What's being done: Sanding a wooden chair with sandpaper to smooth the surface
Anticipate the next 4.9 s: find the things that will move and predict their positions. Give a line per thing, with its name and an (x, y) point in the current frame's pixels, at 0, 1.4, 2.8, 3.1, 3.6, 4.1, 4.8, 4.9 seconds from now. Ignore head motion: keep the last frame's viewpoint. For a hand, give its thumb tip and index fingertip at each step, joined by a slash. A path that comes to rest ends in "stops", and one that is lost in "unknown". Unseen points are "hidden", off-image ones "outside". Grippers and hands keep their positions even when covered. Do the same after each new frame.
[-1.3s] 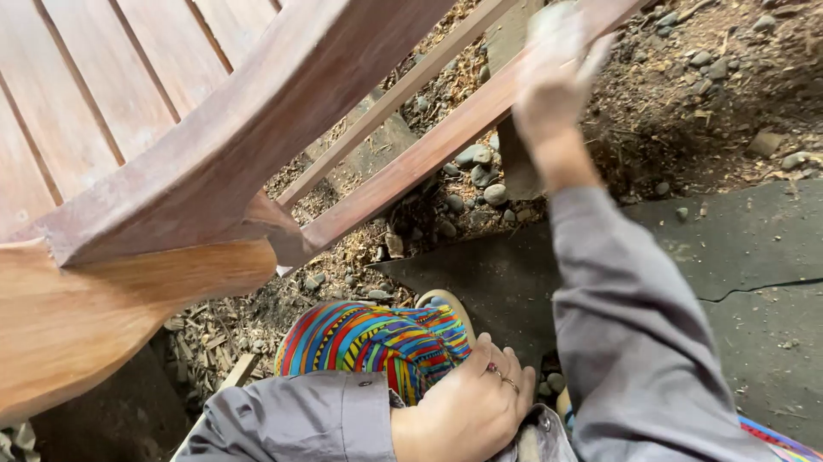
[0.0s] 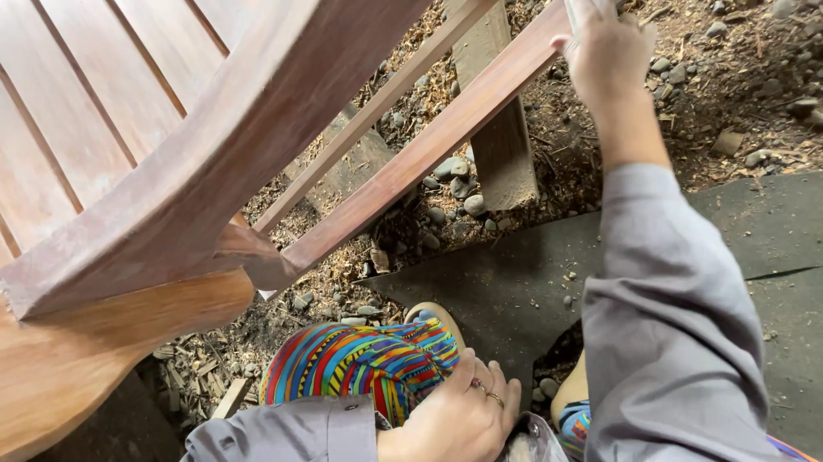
folded gray sandpaper: (579, 13) (590, 17) (579, 18) (588, 1) (580, 8) (549, 15) (584, 8) (586, 2)
left hand: (503, 418)/(513, 382) (500, 417)/(511, 382) (490, 400)/(506, 376) (483, 399)/(504, 374) (484, 397)/(500, 371) (487, 398)/(503, 373) (485, 398)/(503, 374) (480, 401)/(499, 372)
right hand: (553, 43)/outside outside/(609, 10) (583, 19)/(593, 25) outside outside/(579, 12) (558, 6)/(559, 38) outside/(574, 12) outside/(589, 0)

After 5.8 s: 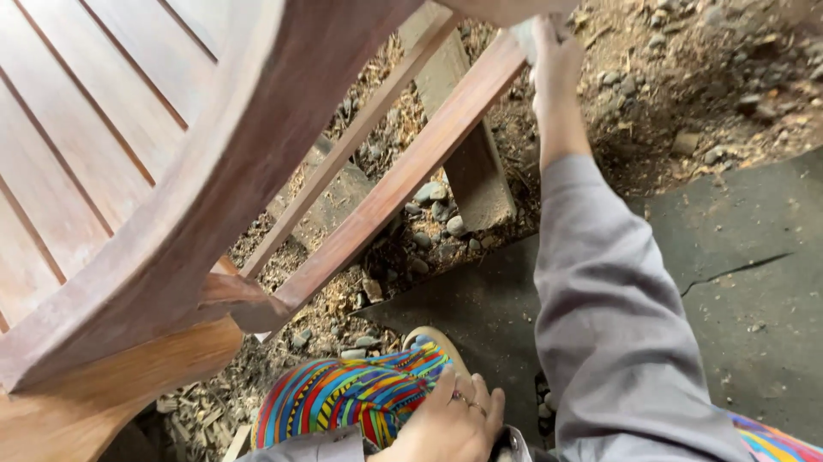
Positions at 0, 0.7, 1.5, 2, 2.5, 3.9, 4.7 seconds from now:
folded gray sandpaper: (527, 36) (521, 39) (517, 48) (569, 65) (535, 70) (472, 95) (439, 115)
left hand: (482, 423)/(496, 389) (485, 422)/(498, 390) (489, 433)/(501, 396) (492, 438)/(505, 403) (487, 430)/(504, 403) (505, 445)/(513, 407) (517, 445)/(524, 403)
right hand: (543, 19)/(529, 20) (524, 21)/(512, 52) (538, 29)/(523, 60) (570, 65)/(568, 83) (518, 76)/(540, 54) (432, 121)/(459, 122) (412, 139)/(444, 94)

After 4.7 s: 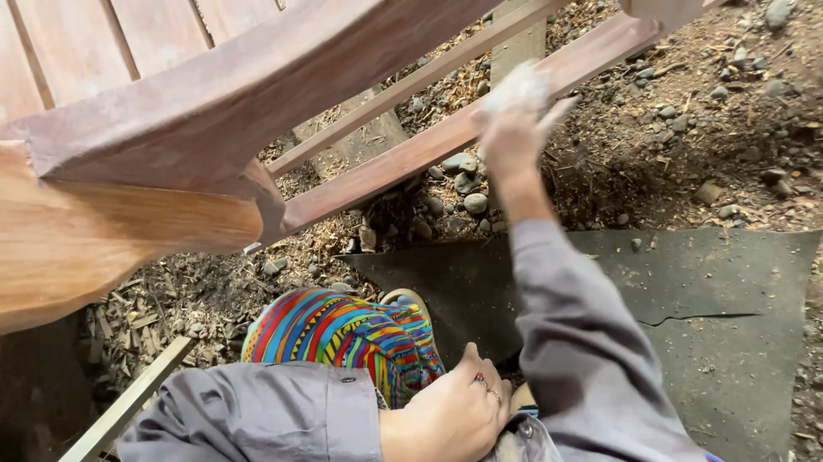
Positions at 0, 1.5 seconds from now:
folded gray sandpaper: (514, 90) (424, 149)
right hand: (479, 104)/(526, 72) (435, 147)/(433, 158)

